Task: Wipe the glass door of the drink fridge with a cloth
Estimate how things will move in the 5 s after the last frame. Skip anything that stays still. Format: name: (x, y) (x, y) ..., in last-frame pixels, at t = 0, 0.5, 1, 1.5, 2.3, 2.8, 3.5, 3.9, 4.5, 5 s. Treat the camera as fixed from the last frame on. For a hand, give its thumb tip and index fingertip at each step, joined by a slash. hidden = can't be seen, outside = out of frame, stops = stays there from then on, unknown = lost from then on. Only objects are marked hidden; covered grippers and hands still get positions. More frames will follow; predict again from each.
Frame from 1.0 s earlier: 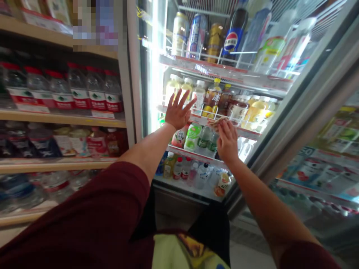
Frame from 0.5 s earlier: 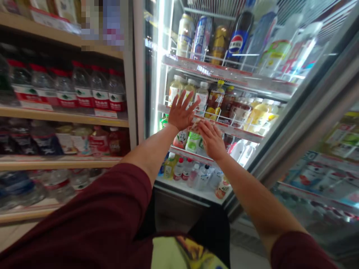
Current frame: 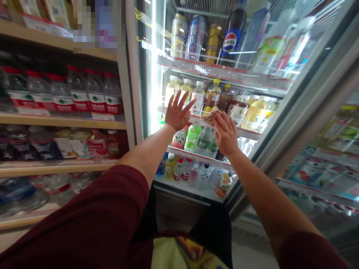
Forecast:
patterned beige cloth: (211, 116) (239, 111) (257, 103) (216, 107) (201, 94) (228, 78) (241, 96) (242, 121) (213, 149) (206, 149)
left hand: (189, 112)/(193, 100) (187, 113)/(195, 98) (188, 112)/(195, 99) (187, 110)/(188, 93) stops
right hand: (218, 127)/(211, 112) (243, 126)/(242, 110) (255, 118)/(259, 101) (219, 120)/(214, 105) (207, 109)/(199, 94) (229, 95)/(226, 77) (243, 113)/(242, 96) (242, 135)/(240, 121) (221, 158)/(213, 149) (212, 158)/(203, 150)

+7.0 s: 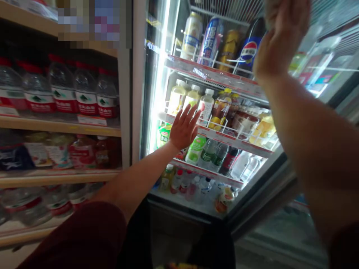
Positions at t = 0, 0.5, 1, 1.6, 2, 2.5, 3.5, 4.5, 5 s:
patterned beige cloth: (274, 10) hidden hidden (242, 67) (300, 66) (225, 96) (218, 121) (216, 143) (247, 140)

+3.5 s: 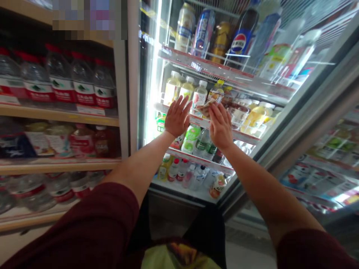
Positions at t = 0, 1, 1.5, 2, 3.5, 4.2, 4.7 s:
patterned beige cloth: (208, 109) (208, 130) (234, 127) (210, 134) (216, 133) (209, 86) (199, 101)
left hand: (188, 116)/(192, 102) (187, 117)/(192, 102) (187, 116)/(192, 102) (187, 117)/(191, 103) (208, 146)/(220, 138) (201, 90)/(212, 87) (189, 105)/(206, 102)
right hand: (212, 123)/(207, 106) (215, 142)/(207, 131) (230, 140)/(235, 126) (215, 145)/(209, 133) (210, 143)/(219, 128) (225, 132)/(241, 120) (225, 133)/(239, 121)

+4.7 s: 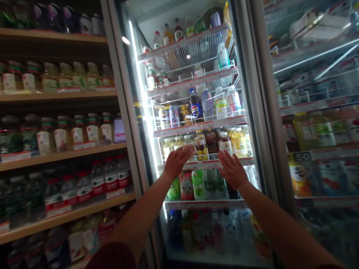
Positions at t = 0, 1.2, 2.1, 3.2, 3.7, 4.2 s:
patterned beige cloth: (188, 152) (189, 164) (174, 141) (195, 168) (194, 177) (185, 180)
left hand: (182, 158)/(193, 150) (193, 177)/(196, 167) (178, 149)/(180, 137) (194, 179)/(201, 172) (195, 185)/(201, 177) (189, 185)/(188, 173)

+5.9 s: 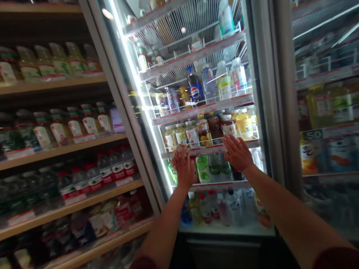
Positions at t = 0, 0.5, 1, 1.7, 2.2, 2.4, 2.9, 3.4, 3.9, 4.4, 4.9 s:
patterned beige cloth: (181, 155) (187, 162) (193, 173) (202, 166) (205, 173) (193, 159) (205, 168) (204, 168) (193, 158) (186, 153) (187, 155)
left hand: (191, 162)/(188, 151) (195, 172)/(196, 161) (199, 184)/(201, 172) (213, 179)/(212, 167) (214, 185)/(213, 172) (205, 170)/(201, 158) (214, 180)/(213, 168) (213, 179)/(211, 167) (205, 168)/(201, 156) (197, 162)/(192, 151) (199, 163)/(194, 152)

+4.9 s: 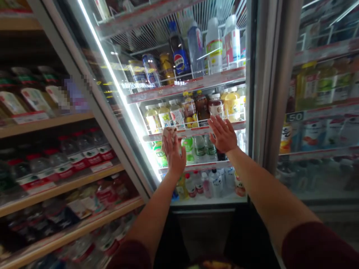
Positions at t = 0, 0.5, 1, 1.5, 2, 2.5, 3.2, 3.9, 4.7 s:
patterned beige cloth: (169, 138) (177, 142) (177, 144) (180, 142) (182, 145) (179, 143) (174, 139) stops
left hand: (183, 147)/(177, 135) (186, 152)/(185, 140) (187, 154)/(186, 141) (187, 153)/(187, 141) (190, 157)/(191, 145) (187, 155)/(187, 143) (182, 151)/(182, 139) stops

